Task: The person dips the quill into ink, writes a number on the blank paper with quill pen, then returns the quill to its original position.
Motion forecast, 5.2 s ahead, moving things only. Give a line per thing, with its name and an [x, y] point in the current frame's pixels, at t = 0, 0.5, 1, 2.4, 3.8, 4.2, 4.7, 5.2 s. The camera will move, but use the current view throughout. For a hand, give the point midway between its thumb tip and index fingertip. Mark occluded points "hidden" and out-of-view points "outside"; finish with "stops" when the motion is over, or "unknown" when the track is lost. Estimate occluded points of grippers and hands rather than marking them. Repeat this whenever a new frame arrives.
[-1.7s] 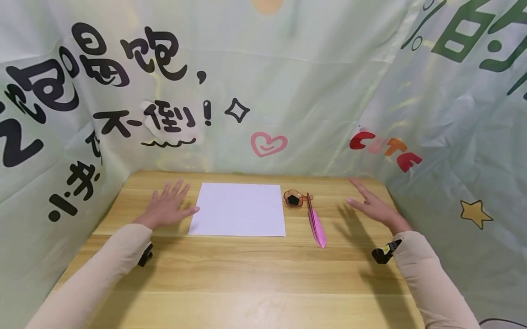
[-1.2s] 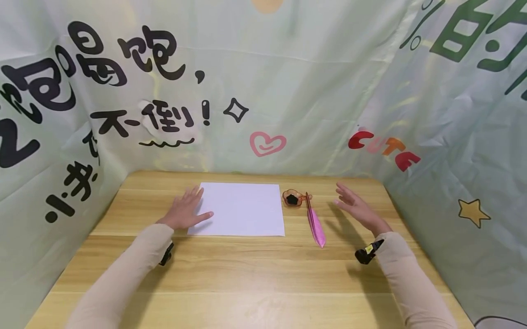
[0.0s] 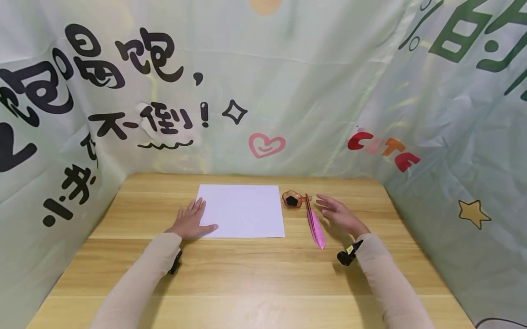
pink feather quill pen: [315, 224] [315, 224] [313, 224] [304, 224] [326, 203] [330, 202] [333, 198] [324, 193]
right hand: [324, 204] [316, 206] [316, 209] [309, 211] [319, 202] [319, 199] [314, 195] [308, 196]

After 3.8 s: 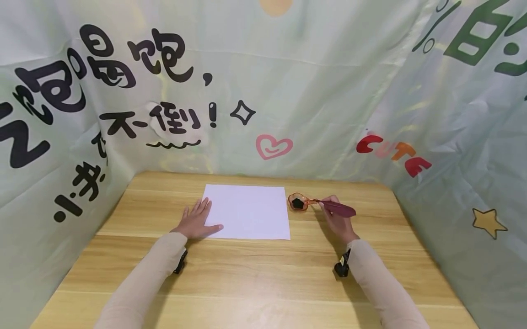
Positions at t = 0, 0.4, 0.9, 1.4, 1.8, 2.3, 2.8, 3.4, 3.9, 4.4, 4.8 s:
pink feather quill pen: [333, 207] [338, 205] [340, 202] [332, 197] [324, 191] [321, 190] stops
right hand: [326, 205] [326, 202] [321, 198] [315, 199] [310, 200] stops

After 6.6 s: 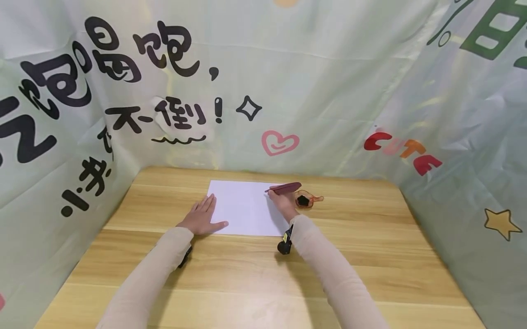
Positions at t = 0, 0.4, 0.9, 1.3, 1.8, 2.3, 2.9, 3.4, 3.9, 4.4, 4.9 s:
pink feather quill pen: [283, 188] [282, 189] [283, 188] [284, 189] [282, 188] [277, 189] [263, 194] [257, 202] [259, 212] [264, 218] [277, 221]
right hand: [274, 192] [274, 192] [276, 191] [277, 191] [276, 191] [270, 192] [256, 198] [247, 207] [247, 219] [251, 226] [262, 229]

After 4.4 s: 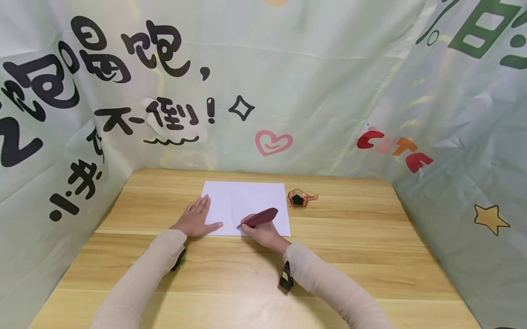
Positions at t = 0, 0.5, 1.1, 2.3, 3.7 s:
pink feather quill pen: [259, 218] [271, 221] [289, 218] [284, 202] [252, 206]
right hand: [246, 226] [256, 229] [273, 226] [270, 206] [241, 215]

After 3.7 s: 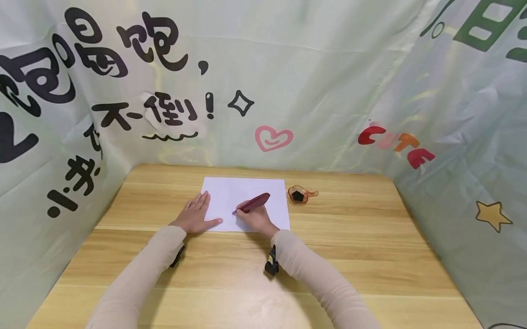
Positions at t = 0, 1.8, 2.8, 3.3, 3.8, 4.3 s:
pink feather quill pen: [252, 203] hidden [296, 215] [308, 216] [319, 219] [319, 221]

